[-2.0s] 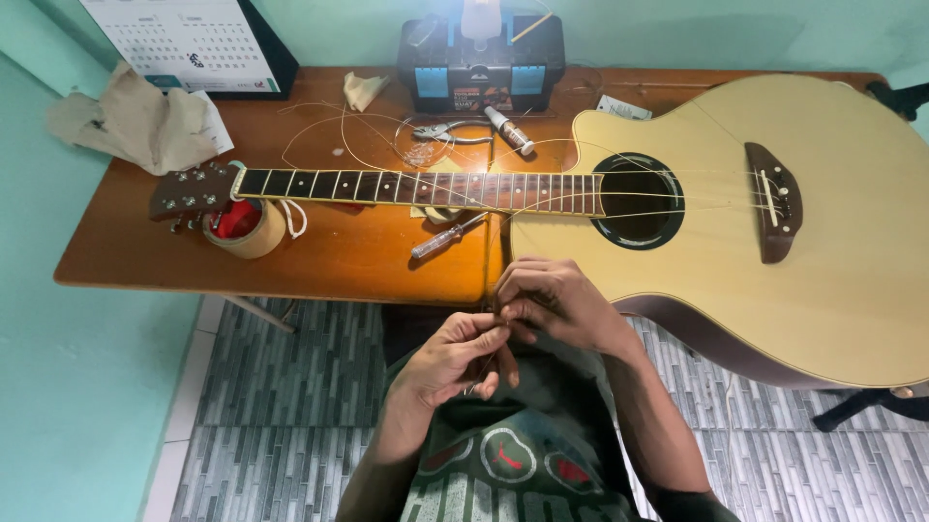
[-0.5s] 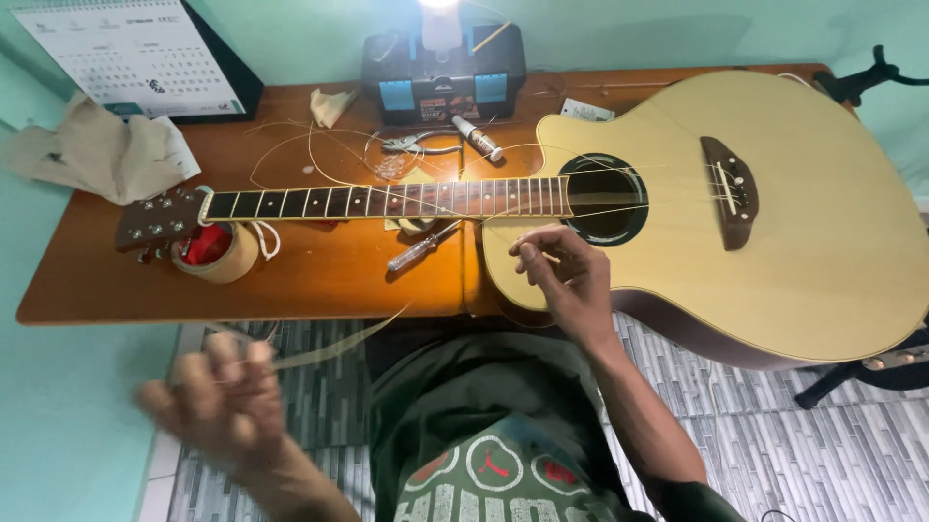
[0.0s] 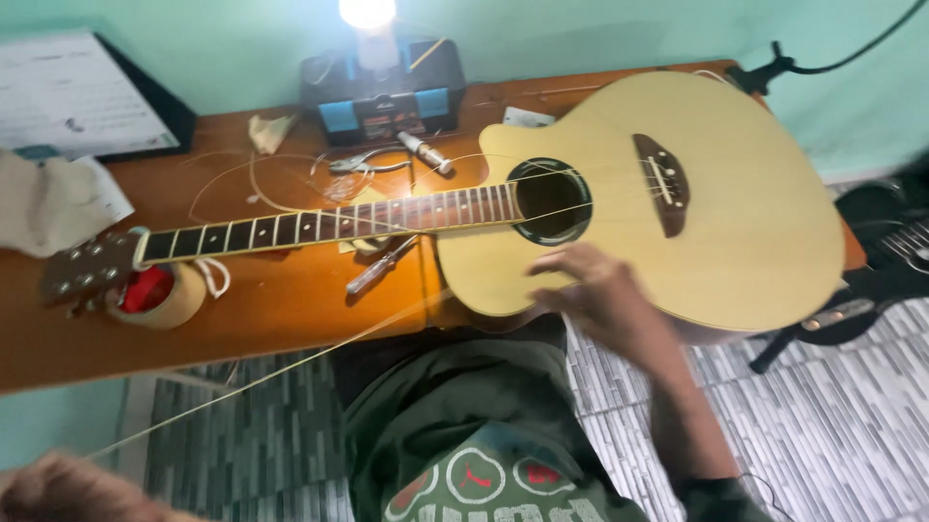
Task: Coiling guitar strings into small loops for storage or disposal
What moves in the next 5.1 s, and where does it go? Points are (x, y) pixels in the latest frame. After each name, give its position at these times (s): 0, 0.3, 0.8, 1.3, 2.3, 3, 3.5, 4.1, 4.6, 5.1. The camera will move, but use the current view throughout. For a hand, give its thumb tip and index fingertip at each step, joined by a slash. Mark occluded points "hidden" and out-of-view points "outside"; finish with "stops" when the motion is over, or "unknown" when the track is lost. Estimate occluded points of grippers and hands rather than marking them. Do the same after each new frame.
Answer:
bronze guitar string: (356, 338) (376, 299) (406, 240) (408, 238) stops
clear-handled screwdriver: (377, 270) (377, 270) (377, 270) (377, 270) (440, 419) (638, 225) (639, 211) (649, 202) stops
right hand: (538, 294)/(529, 273) (674, 211)/(672, 179) (675, 215)/(688, 196) (478, 311)/(465, 296) (471, 409)/(427, 395) (702, 225)/(695, 200) (712, 212)/(704, 191) (712, 211)/(703, 189) (706, 213)/(697, 188) (701, 217)/(691, 193)

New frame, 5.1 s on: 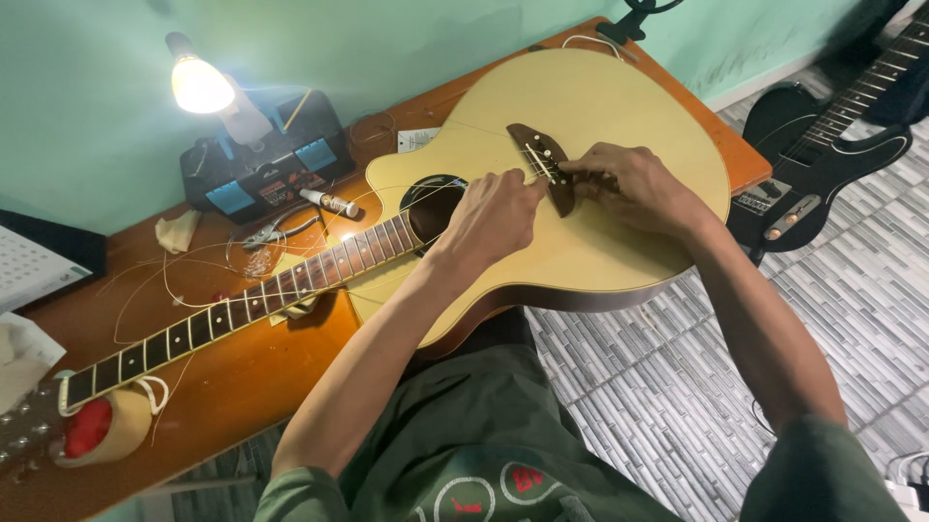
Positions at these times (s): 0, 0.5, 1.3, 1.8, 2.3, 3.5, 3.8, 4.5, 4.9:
clear-handled screwdriver: (531, 184) (525, 197) (534, 189) (532, 195) (532, 192) (375, 330) (313, 384) (276, 368) (276, 354)
left hand: (519, 206)/(541, 184) (512, 226)/(544, 185) (509, 223)/(542, 184) (517, 230)/(541, 189) (523, 224)/(539, 186) (508, 255)/(526, 212) (328, 390)/(325, 370) (282, 373)/(280, 354) (286, 362)/(281, 342)
right hand: (577, 189)/(562, 169) (578, 190)/(566, 170) (580, 188)/(566, 167) (575, 191)/(564, 168) (574, 191)/(564, 169) (559, 184)/(568, 166) (561, 174)/(569, 168) (578, 166)/(569, 158) (525, 137)/(527, 125)

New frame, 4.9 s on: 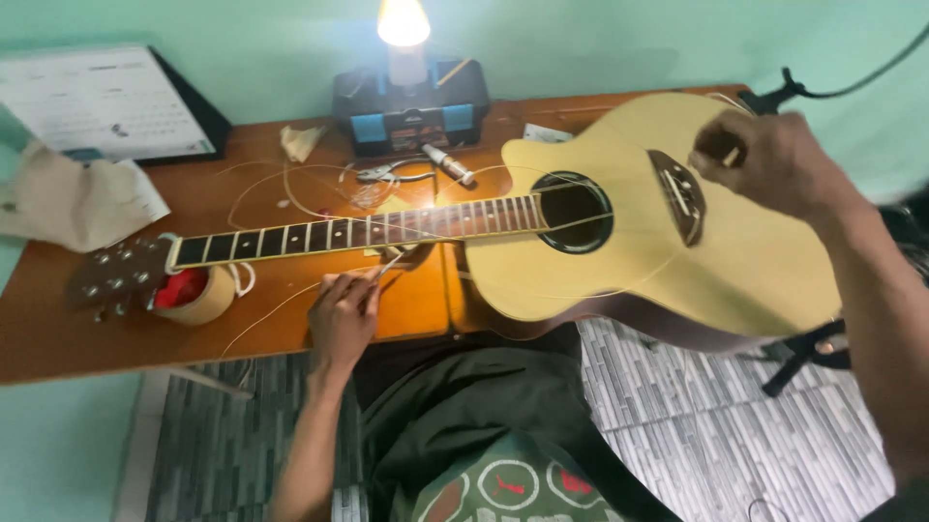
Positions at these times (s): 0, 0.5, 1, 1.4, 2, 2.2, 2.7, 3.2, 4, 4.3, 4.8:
bronze guitar string: (443, 249) (443, 249) (443, 249) (443, 249) (441, 246) (440, 246) (451, 243) (508, 332) (445, 375) (470, 416) (452, 384)
clear-handled screwdriver: (372, 278) (369, 282) (365, 286) (368, 285) (371, 284) (370, 283) (367, 285) (363, 288) (355, 294) stops
left hand: (375, 289)/(378, 270) (371, 286)/(367, 271) (366, 288)/(364, 273) (372, 290)/(371, 270) (376, 292)/(373, 269) (375, 291)/(372, 269) (357, 294)/(360, 281) (434, 337)/(388, 274) (397, 363)/(415, 366) (416, 338)/(448, 370) (389, 328)/(415, 345)
right hand: (692, 161)/(697, 151) (464, 84)/(458, 77) (466, 100)/(466, 99) (683, 208)/(671, 197) (713, 201)/(687, 200) (725, 206)/(694, 199) (705, 198)/(705, 194) (581, 268)/(579, 272) (454, 409)/(450, 418) (446, 317)/(439, 317) (454, 339)/(458, 272)

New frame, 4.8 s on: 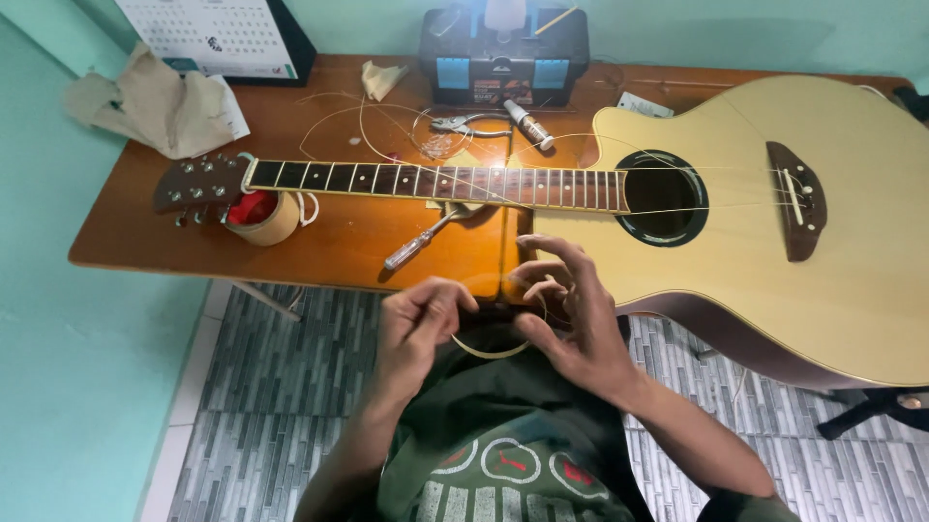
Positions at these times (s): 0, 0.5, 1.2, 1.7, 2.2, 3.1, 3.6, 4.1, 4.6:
bronze guitar string: (496, 352) (502, 319) (383, 283) (450, 227) (502, 291) (512, 310) (469, 318) (499, 319) (497, 312)
left hand: (453, 287)/(475, 310) (475, 293)/(492, 316) (190, 139)/(243, 168) (463, 220)/(488, 234) (464, 246)/(479, 270) (490, 271)/(506, 301) (441, 271)/(448, 313) (507, 283)/(497, 332) (495, 285)/(482, 333)
right hand: (519, 312)/(536, 242) (521, 299)/(550, 251) (443, 380)/(430, 393) (490, 288)/(478, 270) (534, 319)/(584, 275) (586, 285)/(562, 326) (674, 448)/(555, 329) (516, 322)/(538, 232) (525, 321)/(502, 328)

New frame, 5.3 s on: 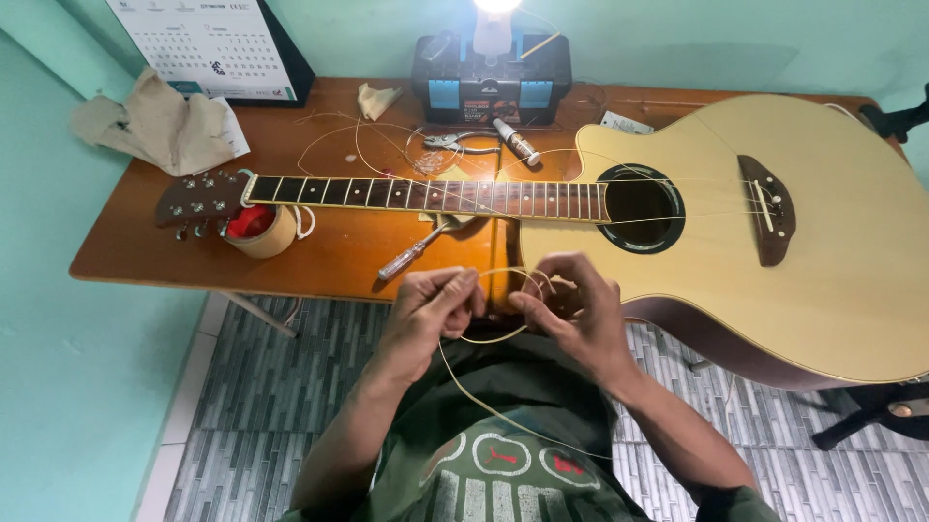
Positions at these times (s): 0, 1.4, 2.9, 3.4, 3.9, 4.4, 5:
bronze guitar string: (496, 304) (498, 319) (498, 339) (498, 300) (508, 315) (496, 302) (489, 292)
left hand: (471, 270)/(485, 314) (480, 285)/(491, 327) (496, 322)/(490, 360) (456, 271)/(492, 301) (446, 265)/(483, 307) (398, 257)/(432, 296) (422, 275)/(436, 309)
right hand: (512, 301)/(531, 284) (527, 287)/(495, 264) (509, 309)/(504, 321) (519, 306)/(524, 247) (551, 284)/(524, 268) (524, 313)/(538, 246) (497, 333)/(479, 329)

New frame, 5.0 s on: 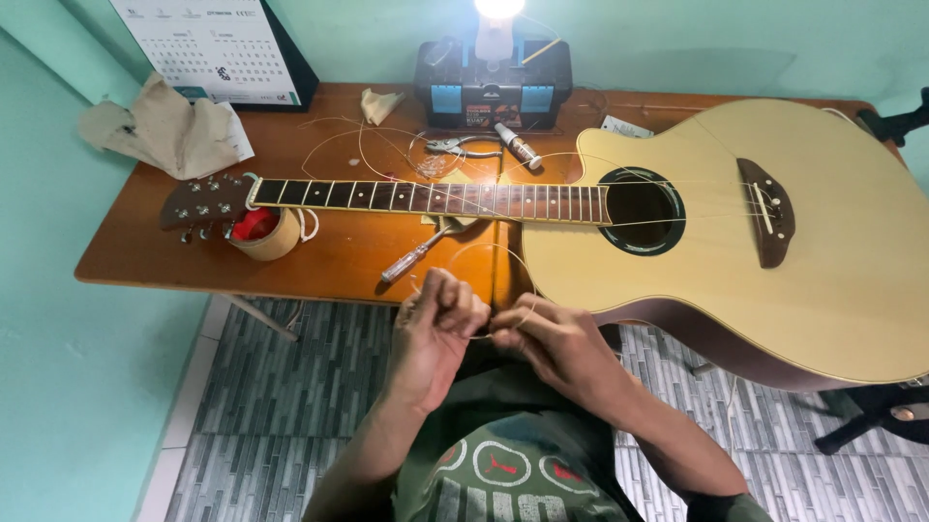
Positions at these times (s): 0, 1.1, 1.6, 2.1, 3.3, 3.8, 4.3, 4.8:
bronze guitar string: (491, 290) (492, 288) (482, 280) (490, 302) (516, 332) (470, 284) (471, 303) (450, 311)
left hand: (425, 273)/(438, 307) (421, 275)/(443, 303) (408, 273)/(442, 288) (411, 276)/(438, 292) (488, 311)/(511, 337) (411, 277)/(424, 274) (406, 271)/(416, 272) (309, 260)/(309, 261)
right hand: (499, 330)/(481, 327) (512, 314)/(501, 315) (525, 318)/(504, 309) (531, 333)/(515, 318) (514, 309)/(503, 293) (490, 396)/(463, 326) (508, 399)/(498, 296) (667, 277)/(648, 273)

